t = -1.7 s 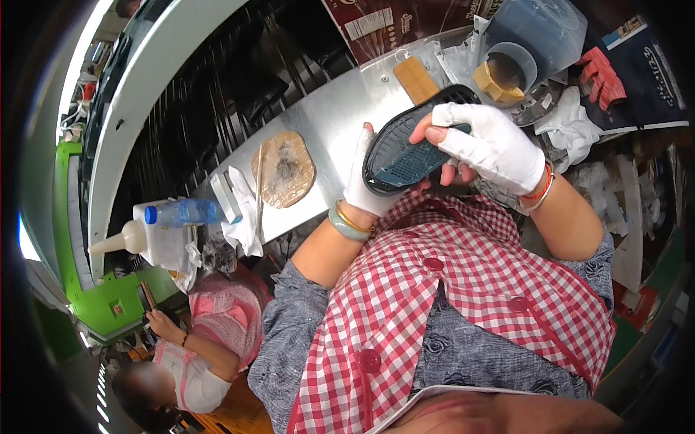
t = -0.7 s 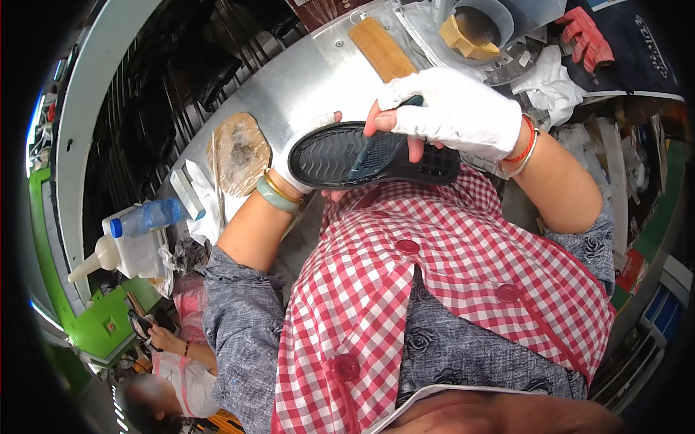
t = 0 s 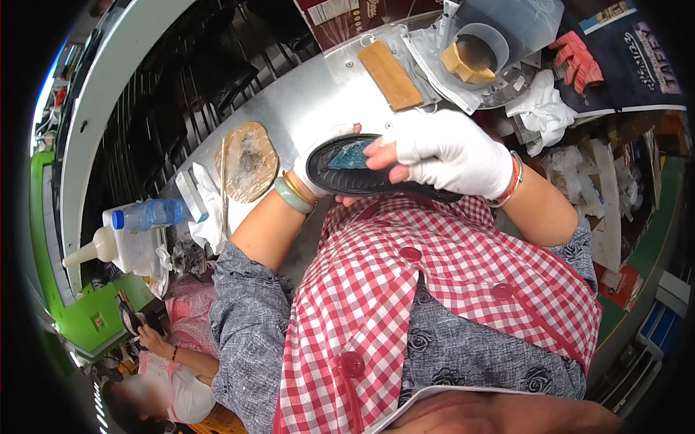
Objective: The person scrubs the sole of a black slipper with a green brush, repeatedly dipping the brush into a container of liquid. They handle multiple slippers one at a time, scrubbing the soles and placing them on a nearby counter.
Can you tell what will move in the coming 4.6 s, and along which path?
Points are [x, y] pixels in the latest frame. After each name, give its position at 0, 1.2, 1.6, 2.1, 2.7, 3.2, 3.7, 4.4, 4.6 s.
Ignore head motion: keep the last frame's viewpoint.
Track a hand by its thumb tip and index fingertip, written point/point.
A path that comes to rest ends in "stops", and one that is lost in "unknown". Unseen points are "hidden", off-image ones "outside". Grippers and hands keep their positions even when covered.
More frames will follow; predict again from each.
green brush: [358, 155] [543, 42] [530, 65] [499, 57] [495, 72] [418, 89] [404, 116] [401, 152] [393, 154]
black slipper sole: hidden outside hidden [349, 133] [352, 121] [366, 107] [358, 86] [387, 118] [389, 146]
left hand: [346, 119]/[380, 143] outside unknown
right hand: [406, 167]/[388, 159] [544, 101]/[561, 85] [551, 72]/[541, 66] [514, 49]/[507, 52] [523, 65]/[511, 64] [449, 65]/[431, 70] [430, 90]/[415, 97] [411, 124]/[404, 136] [394, 123]/[391, 136]

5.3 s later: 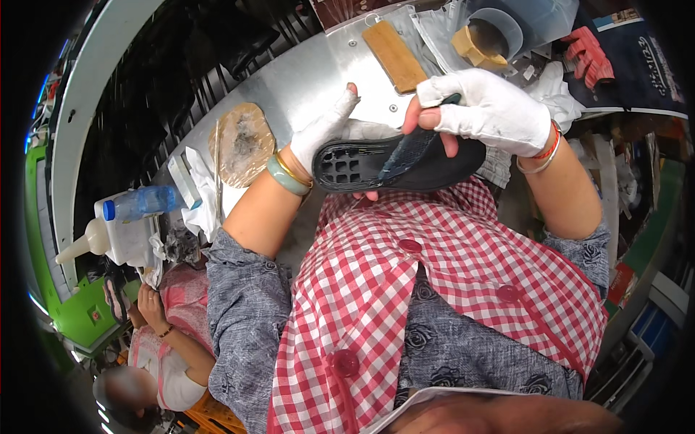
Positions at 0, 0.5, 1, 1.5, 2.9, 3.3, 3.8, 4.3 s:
green brush: [410, 149] [525, 43] [515, 49] [435, 72] [427, 83] [411, 121] [378, 134] [389, 150]
black slipper sole: [397, 163] [309, 46] [356, 128] [374, 51] [389, 59] [378, 73] [374, 133] [386, 162]
left hand: [348, 74]/[407, 127] [281, 87]/[303, 57] [304, 134]/[343, 129] [311, 73]/[370, 59] [333, 94]/[385, 76] [312, 91]/[372, 82] [338, 97]/[394, 109] [349, 117]/[380, 134]
right hand: [422, 120]/[414, 128] [559, 42]/[540, 38] [537, 38]/[525, 40] [477, 48]/[450, 53] [460, 61]/[439, 66] [437, 95]/[421, 103] [386, 99]/[376, 113] [388, 122]/[384, 133]

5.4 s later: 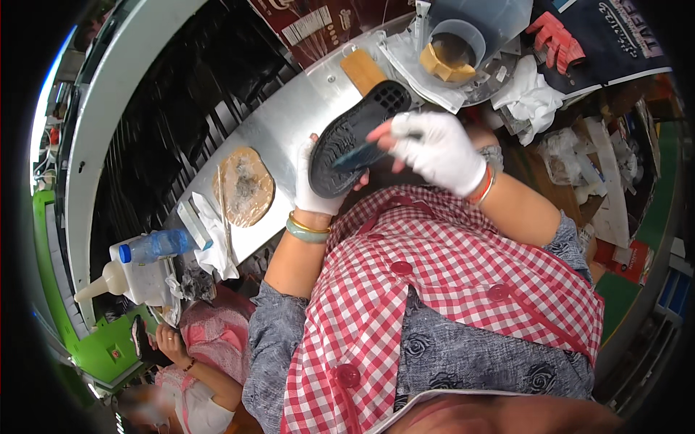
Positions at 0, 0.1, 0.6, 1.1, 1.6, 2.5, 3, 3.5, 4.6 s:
green brush: [364, 155] [392, 112] [539, 75] [489, 69] [442, 74] [446, 77] [458, 61] [490, 47] [469, 67]
black slipper sole: hidden hidden hidden hidden hidden [90, 111] [299, 146] [325, 134] [350, 129]
right hand: [389, 144]/[377, 137] [412, 109]/[402, 105] [568, 98]/[560, 85] [530, 82]/[517, 71] [481, 76]/[470, 68] [484, 77]/[473, 68] [504, 55]/[488, 50] [529, 30]/[515, 32] [502, 52]/[489, 53]

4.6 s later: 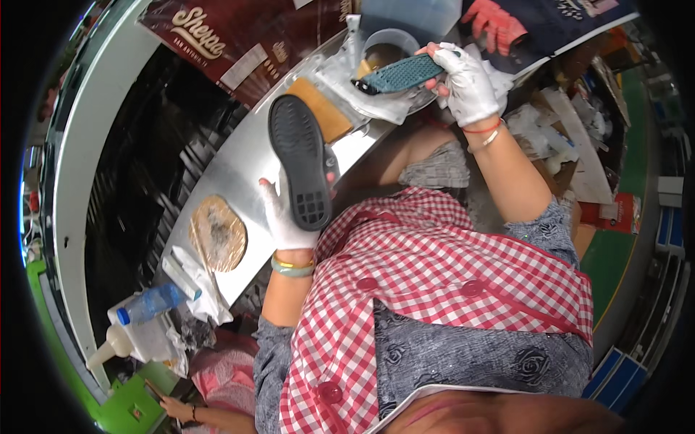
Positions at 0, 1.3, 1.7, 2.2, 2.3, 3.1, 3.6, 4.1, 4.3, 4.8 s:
green brush: [404, 73] [329, 195] [312, 212] [312, 216] [324, 211] [405, 61] [353, 111] [320, 133] [325, 110] [328, 131]
black slipper sole: [301, 161] [299, 163] [310, 212] [325, 223] [327, 221] [293, 188] [277, 143] [291, 143] [299, 146] [304, 150]
left hand: [258, 180]/[303, 156] [255, 175]/[305, 146] [269, 168]/[334, 160] [275, 169]/[338, 176] [276, 168]/[341, 185] [266, 213]/[293, 196] [254, 175]/[288, 145] [268, 182]/[310, 146] [274, 192]/[315, 154] [276, 193]/[320, 155]
right hand: [433, 50]/[421, 55] [330, 168]/[330, 173] [296, 188]/[307, 194] [298, 193]/[304, 197] [317, 187]/[321, 192] [420, 39]/[414, 44] [383, 70]/[369, 82] [338, 106]/[327, 112] [348, 84]/[334, 91] [349, 95]/[334, 109]

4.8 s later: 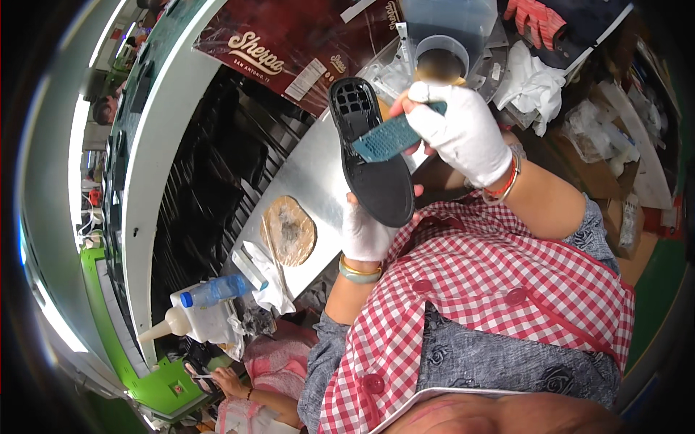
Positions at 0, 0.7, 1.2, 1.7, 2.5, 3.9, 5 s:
green brush: [391, 136] [384, 195] [337, 228] [338, 217] [363, 169] [455, 83] [459, 64]
black slipper sole: [369, 153] [365, 161] [351, 220] [345, 215] [350, 198] outside hidden
black slipper sole: hidden hidden hidden hidden hidden [143, 75] [367, 179]
left hand: [345, 193]/[387, 159] [326, 187]/[375, 167] [321, 201]/[354, 198] [314, 196]/[343, 205] [311, 194]/[342, 196] [157, 69]/[146, 86] [337, 203]/[363, 189]
right hand: [407, 101]/[395, 114] [385, 166]/[383, 178] [326, 213]/[332, 216] [324, 204]/[330, 207] [363, 147]/[366, 150] [496, 99]/[483, 83] [466, 45]/[462, 45]

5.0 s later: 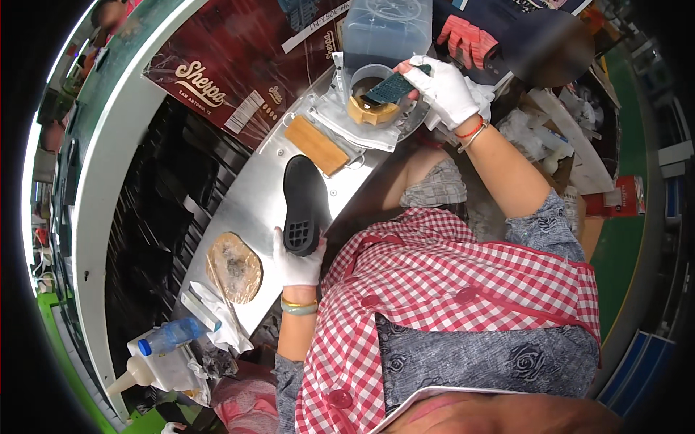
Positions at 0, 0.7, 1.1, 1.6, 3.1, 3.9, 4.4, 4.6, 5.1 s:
green brush: [392, 88] [331, 174] [327, 182] [331, 216] [346, 229] [388, 94] [331, 171] [319, 181] [317, 151]
black slipper sole: [305, 204] [294, 197] [304, 193] [298, 183] [341, 238] [296, 219] [285, 172] [291, 173] [298, 179]
left hand: [278, 230]/[302, 214] [252, 227]/[298, 192] [256, 224]/[304, 186] [255, 214]/[293, 174] [287, 203]/[341, 215] [274, 245]/[299, 227] [263, 208]/[297, 178] [268, 209]/[308, 178] [277, 222]/[312, 186]
right hand: [400, 70]/[397, 70] [344, 138]/[337, 149] [332, 153]/[327, 162] [335, 194]/[333, 197] [340, 209]/[344, 214] [397, 73]/[392, 80] [346, 134]/[336, 148] [329, 152]/[320, 162] [331, 130]/[321, 135]

